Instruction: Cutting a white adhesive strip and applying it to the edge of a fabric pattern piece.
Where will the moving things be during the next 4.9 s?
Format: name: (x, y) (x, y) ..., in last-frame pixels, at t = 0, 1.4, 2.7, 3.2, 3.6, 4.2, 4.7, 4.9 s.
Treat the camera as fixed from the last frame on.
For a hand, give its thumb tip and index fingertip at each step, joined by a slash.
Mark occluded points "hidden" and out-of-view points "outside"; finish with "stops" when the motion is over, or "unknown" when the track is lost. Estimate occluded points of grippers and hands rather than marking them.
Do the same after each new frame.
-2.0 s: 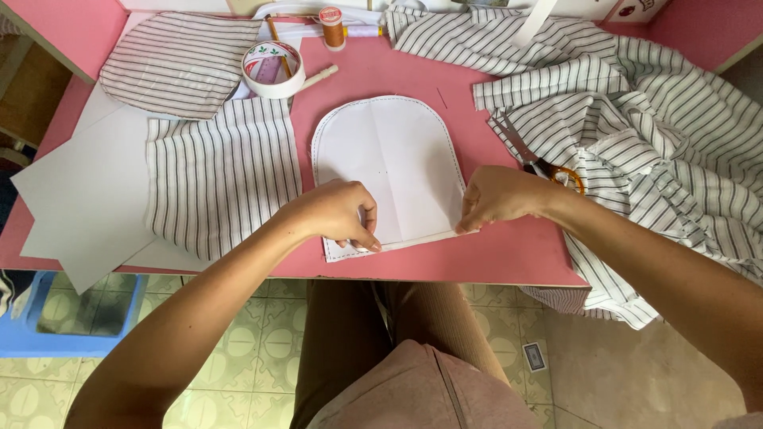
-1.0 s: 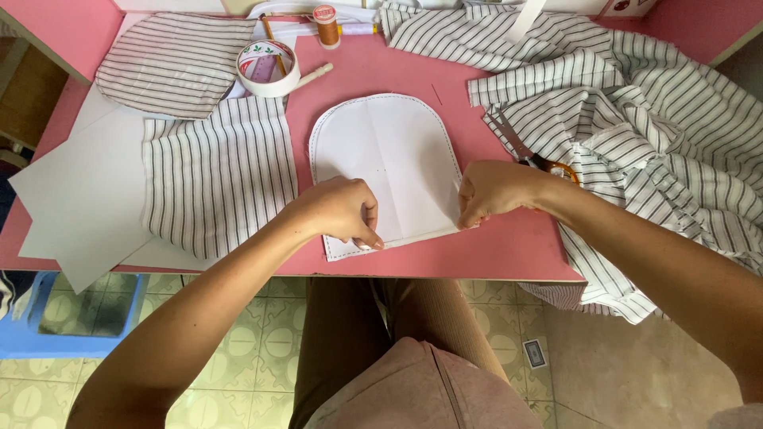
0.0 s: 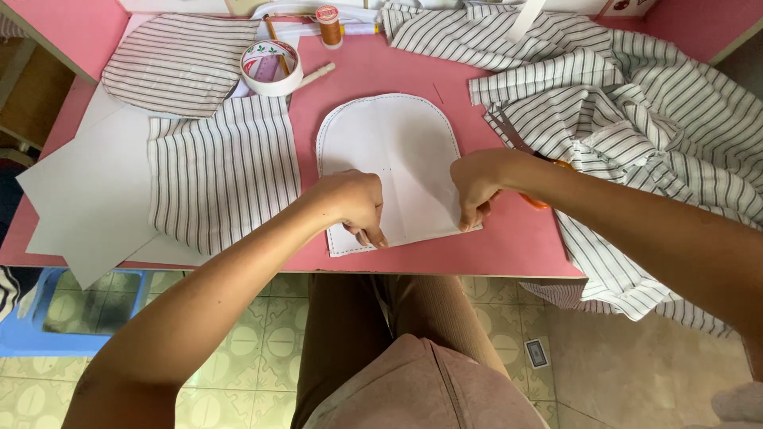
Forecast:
narrow white adhesive strip: (417, 238) (374, 243) (365, 243) (375, 243) (436, 228) stops
left hand: (381, 244)/(369, 238) (362, 245)/(354, 241) (336, 245)/(331, 232) (360, 240)/(354, 232) (339, 257)/(337, 238) (452, 200)/(455, 194) (487, 215)/(471, 207) (479, 219)/(465, 207)
right hand: (467, 231)/(483, 220) (377, 239)/(366, 197) (380, 238)/(366, 192) (386, 237)/(367, 192) (391, 235)/(369, 194) (484, 174)/(459, 160) (497, 209)/(468, 192) (496, 207)/(468, 193)

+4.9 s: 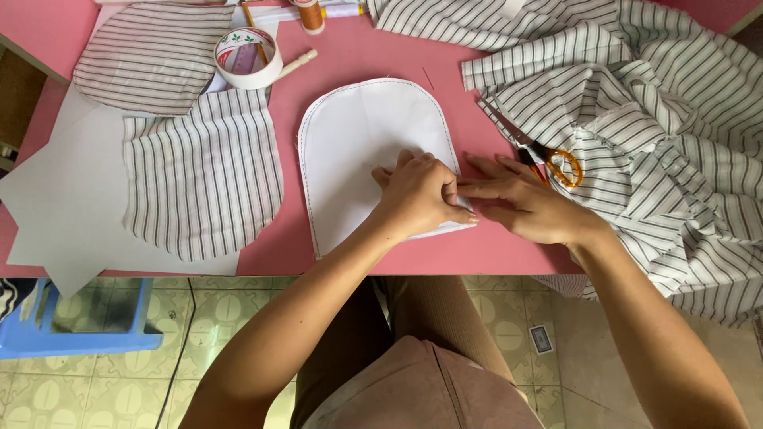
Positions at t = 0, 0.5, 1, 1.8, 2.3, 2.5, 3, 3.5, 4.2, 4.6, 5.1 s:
narrow white adhesive strip: hidden hidden hidden hidden outside outside outside (417, 167) (436, 224) (439, 225) (440, 232)
left hand: (467, 222)/(452, 209) (448, 233)/(446, 212) (403, 257)/(399, 217) (324, 261)/(337, 203) (441, 218)/(432, 166) (401, 130)/(403, 121) outside (433, 152)/(423, 170) (430, 214)/(420, 225) (443, 213)/(429, 225) (442, 227)/(426, 229)
right hand: (485, 209)/(455, 193) (454, 231)/(450, 197) (454, 233)/(444, 195) (451, 224)/(437, 202) (503, 53)/(496, 45) (486, 3)/outside (471, 105)/(461, 98) (457, 166)/(435, 138) (466, 237)/(431, 181) (473, 226)/(434, 183) (475, 227)/(435, 183)

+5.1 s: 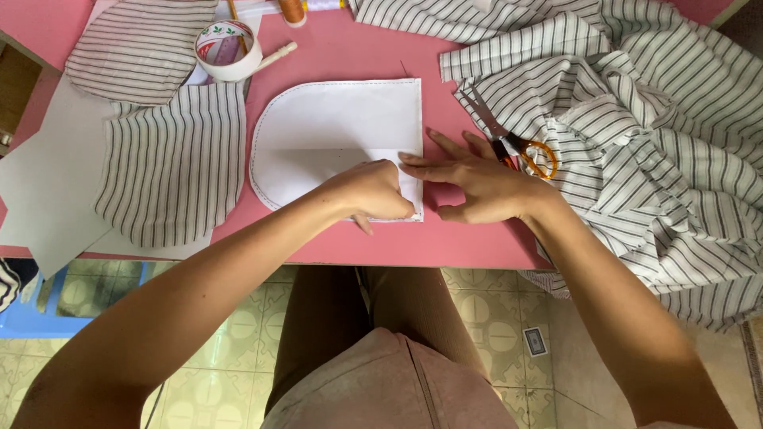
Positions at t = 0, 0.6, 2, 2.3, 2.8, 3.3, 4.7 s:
narrow white adhesive strip: (401, 218) (395, 219) (374, 223) (362, 222) stops
left hand: (405, 214)/(393, 217) (417, 214)/(402, 214) (411, 225)/(386, 215) (382, 227)/(366, 211) (378, 223)/(360, 204) (374, 223)/(361, 199) (376, 220)/(372, 207)
right hand: (441, 215)/(403, 171) (433, 218)/(406, 173) (418, 219)/(402, 174) (414, 221)/(397, 172) (414, 219)/(397, 171) (414, 219)/(397, 169) (403, 219)/(390, 171)

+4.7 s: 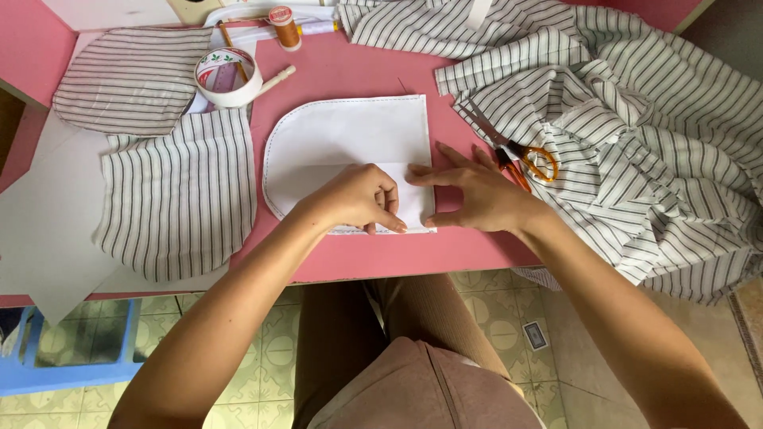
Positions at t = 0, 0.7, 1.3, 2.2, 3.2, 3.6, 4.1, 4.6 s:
orange-handled scissors: (507, 147) (512, 150) (554, 119) (537, 85) (505, 140) (498, 147) (488, 138) (483, 138)
wide white adhesive strip: (479, 12) (479, 12) outside outside outside outside stops
left hand: (399, 231)/(393, 219) (426, 127)/(427, 118) (474, 25)/(470, 15) (477, 73)/(478, 49) (475, 85)/(480, 74) (481, 92)/(483, 63) (479, 93)/(419, 5) (478, 95)/(419, 8)
right hand: (426, 227)/(407, 183) (526, 179)/(522, 134) (561, 156)/(570, 115) (526, 116)/(532, 88) (503, 164)/(485, 149) (496, 175)/(481, 155) (484, 165)/(481, 139) (476, 158)/(475, 138)

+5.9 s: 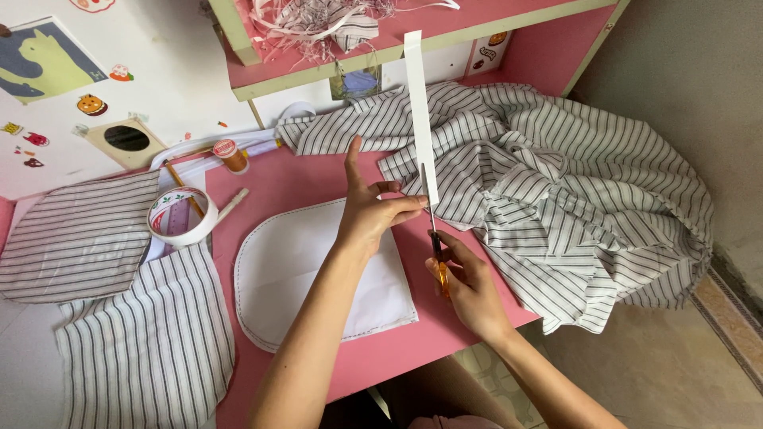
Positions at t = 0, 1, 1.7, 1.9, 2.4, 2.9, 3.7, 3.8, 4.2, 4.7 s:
orange-handled scissors: (435, 237) (479, 256) (457, 232) (445, 218) (441, 206) (440, 205) (442, 206) (442, 205) (444, 204) (443, 186)
left hand: (426, 200)/(357, 142) (427, 205)/(402, 151) stops
right hand: (429, 259)/(432, 232) (487, 277)/(466, 267) (462, 254)/(442, 234) (448, 245)/(435, 218) (440, 227)/(434, 200) (438, 228)/(435, 200) (441, 224)/(430, 206) (441, 222)/(427, 207) (449, 221)/(432, 209) (447, 207)/(432, 185)

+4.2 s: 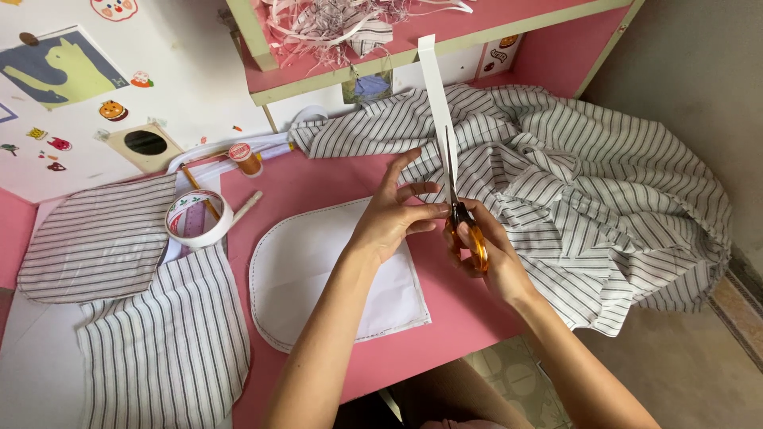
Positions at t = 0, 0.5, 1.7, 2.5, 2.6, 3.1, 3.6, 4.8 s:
orange-handled scissors: (457, 206) (456, 188) (447, 170) (446, 170) (449, 169) (452, 175) (444, 143) (456, 133)
left hand: (447, 207)/(415, 150) (450, 209)/(418, 150) (443, 211)/(414, 148) (441, 211)/(414, 147) (445, 210)/(415, 146) (444, 213)/(416, 147) (446, 214)/(412, 146) (468, 208)/(433, 140)
right hand: (462, 223)/(444, 211) (460, 209)/(444, 188) (445, 188)/(441, 173) (441, 187)/(441, 168) (444, 184)/(437, 167) (454, 193)/(442, 186) (437, 157)/(425, 145) (454, 147)/(439, 141)

